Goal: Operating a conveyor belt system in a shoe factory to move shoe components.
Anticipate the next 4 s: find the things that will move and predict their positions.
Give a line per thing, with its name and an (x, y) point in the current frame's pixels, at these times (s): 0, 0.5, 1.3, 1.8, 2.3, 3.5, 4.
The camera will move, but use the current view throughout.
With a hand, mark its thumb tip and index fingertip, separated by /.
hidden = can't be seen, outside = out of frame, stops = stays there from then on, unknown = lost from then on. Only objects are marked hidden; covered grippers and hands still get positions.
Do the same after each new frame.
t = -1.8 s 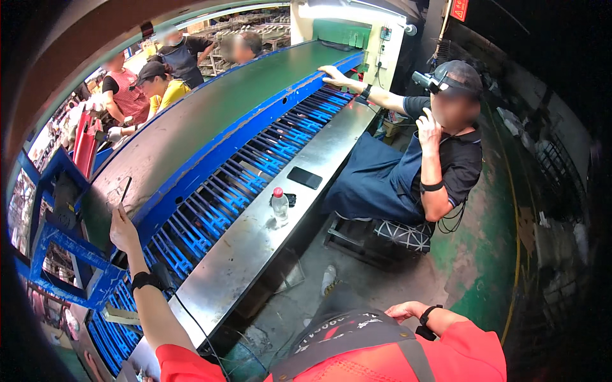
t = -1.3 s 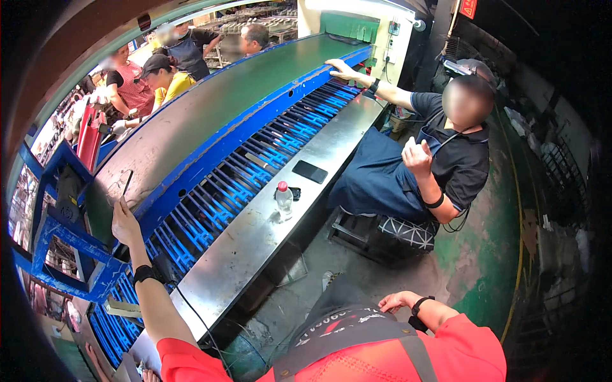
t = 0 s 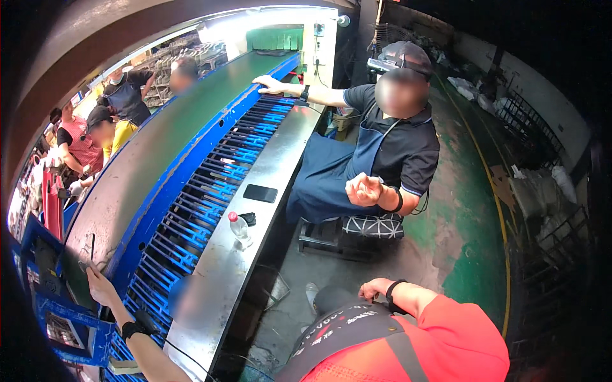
left hand: (92, 264)/(92, 272) (91, 268)/(90, 271) (89, 271)/(96, 269) (85, 277)/(91, 275) (86, 273)/(93, 271) stops
right hand: (371, 304)/(365, 302) (371, 303)/(367, 301) (286, 374)/outside unknown

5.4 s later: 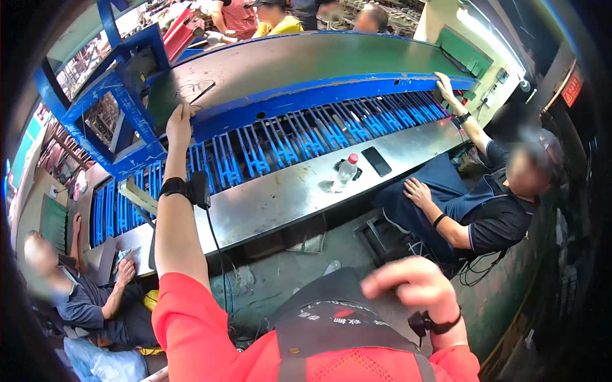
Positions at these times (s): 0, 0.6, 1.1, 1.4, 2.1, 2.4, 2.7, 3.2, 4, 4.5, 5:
right hand: (405, 295)/(377, 288) (368, 309)/(368, 312) (367, 309)/(369, 304) (367, 309)/(369, 306) (367, 309)/(369, 307) (366, 308)/(368, 305) (371, 314)/(367, 304) (373, 315)/(367, 305) (371, 312)/(366, 304) (370, 310)/(366, 304) (375, 311)/(368, 303)

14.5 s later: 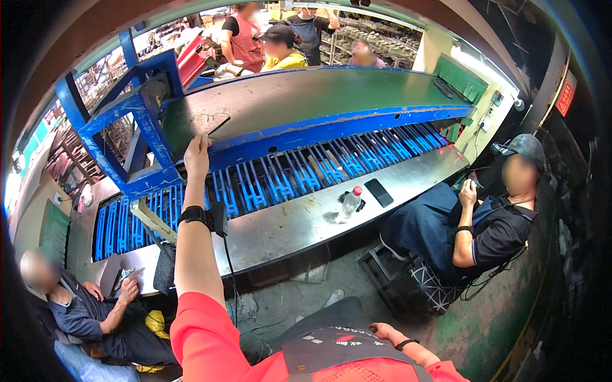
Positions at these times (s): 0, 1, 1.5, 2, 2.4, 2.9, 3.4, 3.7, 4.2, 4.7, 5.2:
right hand: (370, 335)/(368, 327) (373, 335)/(370, 329) (373, 337)/(372, 332) (376, 338)/(373, 332) (375, 339)/(372, 332) (373, 338)/(373, 332) (373, 337)/(373, 332) (373, 339)/(373, 334) (373, 338)/(372, 333) (376, 340)/(372, 337) (378, 346)/(377, 342)

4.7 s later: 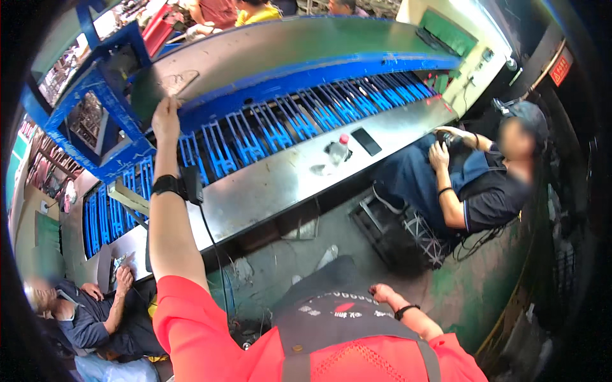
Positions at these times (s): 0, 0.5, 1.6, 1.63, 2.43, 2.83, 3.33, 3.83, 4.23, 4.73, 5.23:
thin-framed eyeglasses: (177, 84) (182, 78) (170, 83) (171, 83) (176, 81) (173, 84) (176, 79) (179, 80) (188, 83) (189, 85) (190, 88)
left hand: (174, 99)/(175, 105) (177, 93)/(178, 100) (175, 94)/(174, 98) (174, 94)/(174, 99) (177, 93)/(178, 100) (178, 92)/(178, 101) (180, 94)/(179, 104) (185, 98)/(183, 103) (192, 102)/(189, 104) (192, 101)/(190, 110) (187, 103)/(189, 112)
right hand: (374, 297)/(370, 293) (377, 303)/(375, 298) (380, 305)/(382, 298) (380, 305)/(382, 299) (379, 306)/(382, 300) (380, 306)/(381, 298) (377, 299)/(379, 294) (375, 294)/(374, 288) (372, 290)/(370, 283) stops

